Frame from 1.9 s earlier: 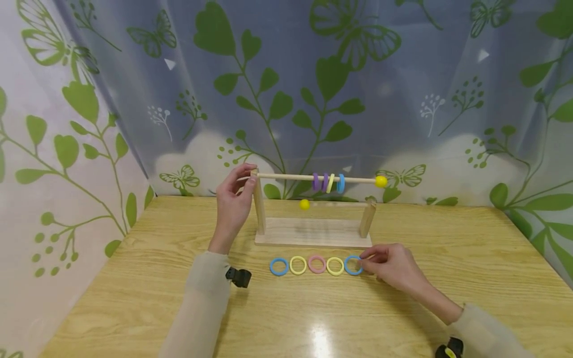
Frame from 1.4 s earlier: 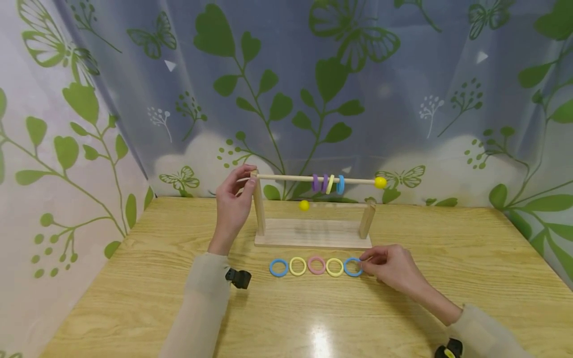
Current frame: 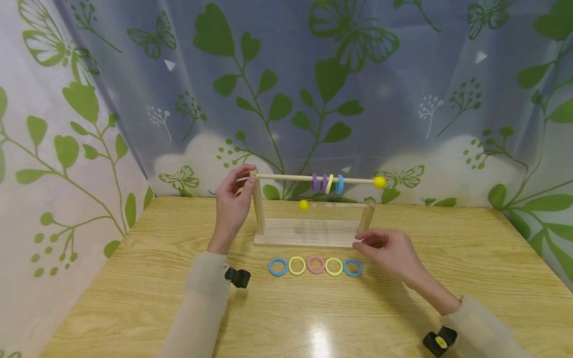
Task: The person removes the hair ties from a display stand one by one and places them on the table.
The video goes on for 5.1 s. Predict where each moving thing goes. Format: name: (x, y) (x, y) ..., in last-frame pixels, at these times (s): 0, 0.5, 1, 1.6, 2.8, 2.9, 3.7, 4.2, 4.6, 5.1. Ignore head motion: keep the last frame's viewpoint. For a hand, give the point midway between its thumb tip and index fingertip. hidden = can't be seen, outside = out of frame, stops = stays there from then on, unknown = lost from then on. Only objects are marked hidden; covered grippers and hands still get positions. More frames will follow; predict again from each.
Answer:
right hand: (352, 241) (350, 225) (351, 214) (348, 204) (338, 192) (337, 191) (338, 187) (339, 186) (342, 186) (345, 184)

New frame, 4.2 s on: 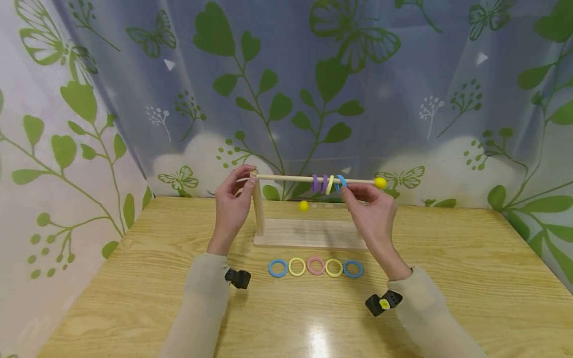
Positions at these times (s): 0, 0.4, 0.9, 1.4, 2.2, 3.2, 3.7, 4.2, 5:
blue hair tie: (341, 184) (343, 185) (346, 184) (352, 183) (362, 183) (374, 183) (380, 183) (385, 185) (390, 194)
right hand: (340, 187) (342, 186) (345, 185) (351, 185) (361, 185) (373, 183) (378, 184) (383, 187) (391, 193)

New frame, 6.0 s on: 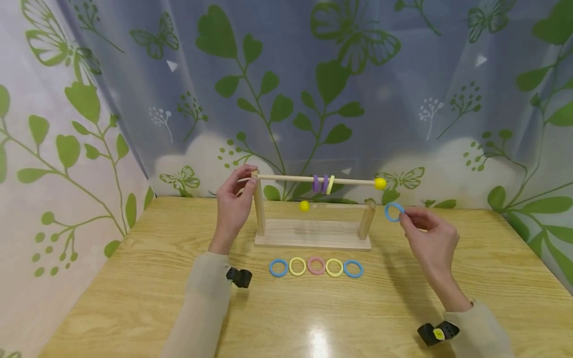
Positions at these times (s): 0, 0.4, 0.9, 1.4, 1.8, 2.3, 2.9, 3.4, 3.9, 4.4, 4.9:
blue hair tie: (394, 212) (390, 219) (382, 226) (373, 231) (363, 235) (350, 241) (332, 247) (323, 257) (317, 263) (308, 271) (299, 276)
right hand: (396, 211) (392, 218) (384, 224) (377, 228) (367, 231) (354, 236) (337, 242) (329, 251) (322, 256) (311, 262) (305, 268)

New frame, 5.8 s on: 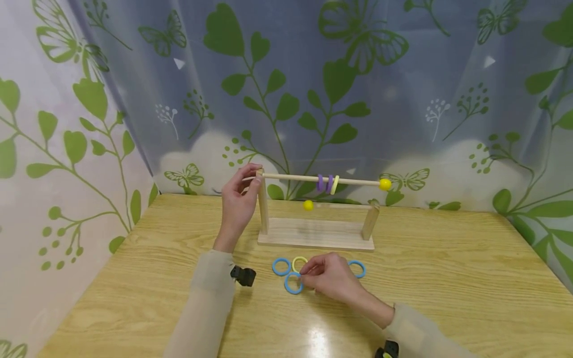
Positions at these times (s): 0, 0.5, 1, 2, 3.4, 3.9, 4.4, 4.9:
right hand: (299, 273) (299, 273) (300, 272) (305, 263) (323, 231) (327, 218) (333, 203) (332, 195)

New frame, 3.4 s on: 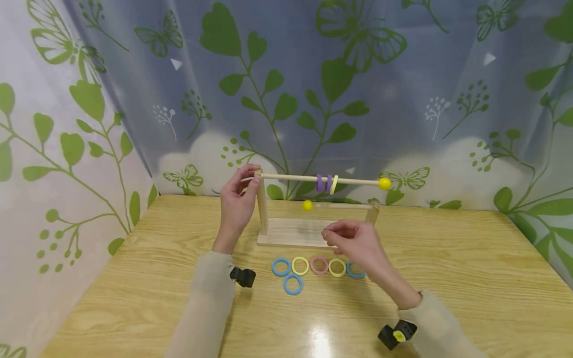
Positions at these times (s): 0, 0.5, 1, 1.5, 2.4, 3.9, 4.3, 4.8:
yellow hair tie: (334, 185) (334, 185) (334, 185) (334, 185) (334, 184) (354, 184) (360, 184) (366, 184)
right hand: (323, 231) (326, 218) (332, 203) (331, 195) (328, 193) (347, 191) (352, 191) (358, 191)

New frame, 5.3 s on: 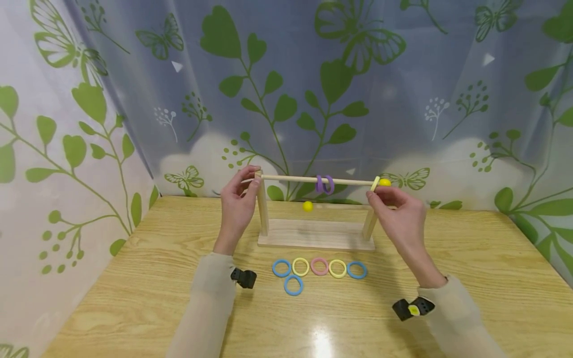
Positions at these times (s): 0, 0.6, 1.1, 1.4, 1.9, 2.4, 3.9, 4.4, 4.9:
yellow hair tie: (374, 185) (382, 185) (389, 184) (395, 185) (394, 197) (389, 211) (354, 240) (344, 249) (335, 258)
right hand: (366, 192) (374, 193) (380, 191) (383, 192) (387, 204) (388, 215) (358, 238) (349, 245) (341, 253)

